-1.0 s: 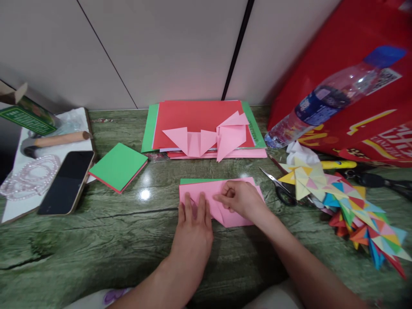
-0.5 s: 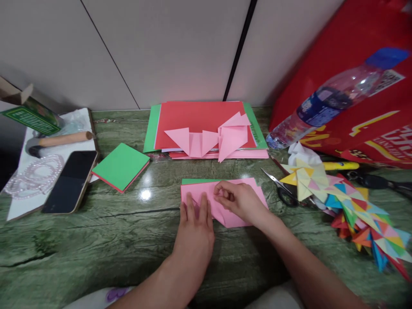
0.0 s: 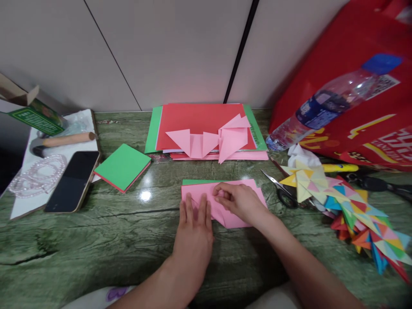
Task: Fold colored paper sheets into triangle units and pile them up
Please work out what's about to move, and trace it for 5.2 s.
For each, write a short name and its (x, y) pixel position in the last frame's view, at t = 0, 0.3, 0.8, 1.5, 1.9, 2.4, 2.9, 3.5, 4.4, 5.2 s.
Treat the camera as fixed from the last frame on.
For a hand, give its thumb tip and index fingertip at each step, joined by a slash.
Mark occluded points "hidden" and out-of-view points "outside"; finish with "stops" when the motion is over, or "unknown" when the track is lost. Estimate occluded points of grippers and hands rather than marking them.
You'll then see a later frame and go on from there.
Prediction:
left hand: (209, 229)/(210, 205) (204, 227)/(209, 205) (201, 231)/(194, 203) (196, 250)/(223, 224) (196, 252)/(223, 226) (197, 241)/(222, 217) (198, 234)/(203, 198) (203, 216)/(210, 194) (216, 204)/(215, 194) (215, 204)/(218, 193)
right hand: (217, 199)/(214, 196) (218, 199)/(215, 199) (218, 200)/(216, 201) (217, 200)/(216, 201) (230, 193)/(226, 191) (256, 196)/(254, 185) (242, 191)/(242, 189) (227, 205)/(224, 201) (225, 213)/(223, 210) (230, 210)/(225, 203)

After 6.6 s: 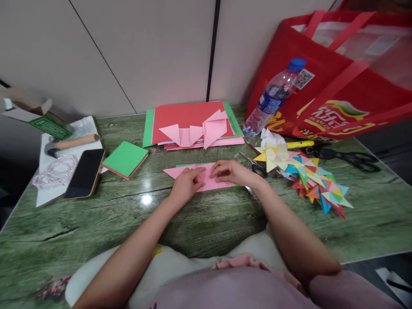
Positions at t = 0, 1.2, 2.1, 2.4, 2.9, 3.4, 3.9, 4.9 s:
left hand: (203, 185)/(206, 170) (204, 185)/(208, 171) (204, 185)/(208, 171) (204, 185)/(208, 171) (204, 185)/(207, 171) (204, 184)/(211, 177) (202, 183)/(209, 181) (204, 185)/(210, 182)
right hand: (215, 181)/(211, 179) (221, 184)/(218, 181) (223, 183)/(218, 181) (223, 183)/(218, 181) (223, 183)/(218, 182) (228, 182)/(224, 182) (229, 184)/(230, 179) (210, 174)/(209, 177)

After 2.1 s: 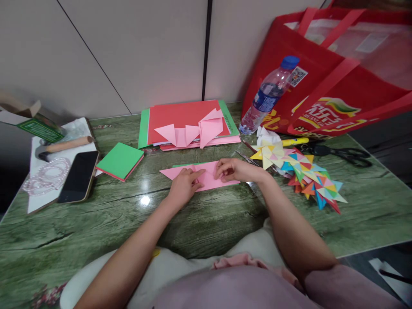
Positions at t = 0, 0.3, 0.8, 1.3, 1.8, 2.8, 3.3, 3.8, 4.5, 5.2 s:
pink folded paper sheet: (208, 176) (208, 176) (208, 176) (210, 176) (208, 175) (201, 177) (204, 178) (200, 177) (207, 131) (211, 125)
pink paper sheet: hidden hidden hidden hidden hidden hidden hidden hidden (211, 178) (198, 178)
left hand: (202, 185)/(204, 171) (201, 185)/(205, 171) (201, 185)/(204, 171) (201, 184)/(208, 177) (199, 183)/(206, 181) (201, 185)/(207, 182) (203, 184)/(204, 187) (201, 184)/(205, 184) (194, 175)/(197, 168) (192, 196)/(193, 179)
right hand: (220, 182)/(215, 181) (220, 183)/(215, 181) (220, 183)/(215, 181) (225, 181)/(221, 182) (226, 183)/(227, 178) (207, 174)/(206, 177) (195, 167)/(195, 168) (203, 170)/(198, 166) (216, 149)/(220, 145) (204, 188)/(201, 180)

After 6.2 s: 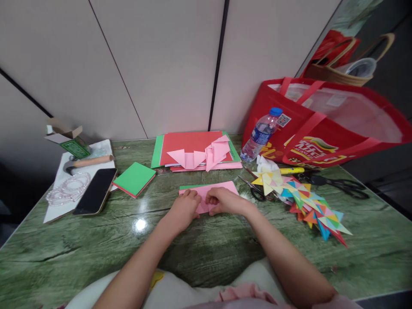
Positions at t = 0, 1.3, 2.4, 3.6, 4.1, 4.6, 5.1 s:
left hand: (196, 215)/(199, 205) (195, 201)/(197, 205) (200, 228)/(198, 219) (199, 209)/(198, 218) (200, 217)/(202, 204) (199, 220)/(201, 205) (199, 223)/(200, 206)
right hand: (212, 216)/(207, 206) (210, 206)/(209, 209) (213, 205)/(216, 204) (203, 219)/(206, 214) (206, 205)/(215, 205) (206, 210)/(206, 197) (206, 204)/(207, 205)

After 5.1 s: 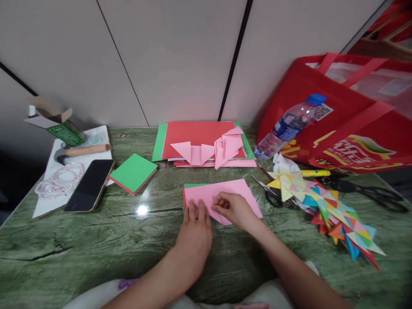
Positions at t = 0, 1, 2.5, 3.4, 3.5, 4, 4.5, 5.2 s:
left hand: (205, 228)/(206, 208) (205, 231)/(209, 210) (205, 229)/(206, 209) (202, 228)/(205, 208) (202, 227)/(204, 208) (200, 221)/(197, 207) (197, 222)/(196, 207) (205, 266)/(205, 205)

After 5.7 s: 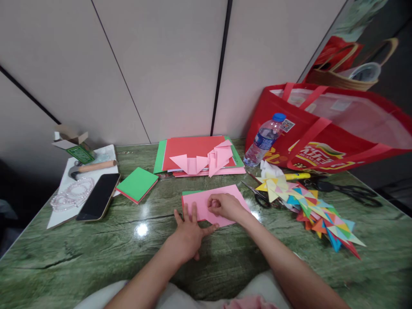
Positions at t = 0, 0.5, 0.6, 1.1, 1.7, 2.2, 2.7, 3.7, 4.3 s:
left hand: (196, 265)/(216, 224) (197, 261)/(216, 224) (197, 262)/(215, 224) (198, 262)/(214, 223) (198, 240)/(207, 207) (199, 229)/(206, 209) (200, 223)/(204, 200) (198, 222)/(210, 211) (198, 227)/(211, 213)
right hand: (211, 209)/(209, 208) (238, 193)/(232, 189) (244, 194)/(237, 189) (239, 199)/(238, 191) (231, 194)/(233, 194) (218, 198)/(219, 198) (217, 206)/(214, 198) (218, 210)/(211, 200) (217, 210)/(210, 198)

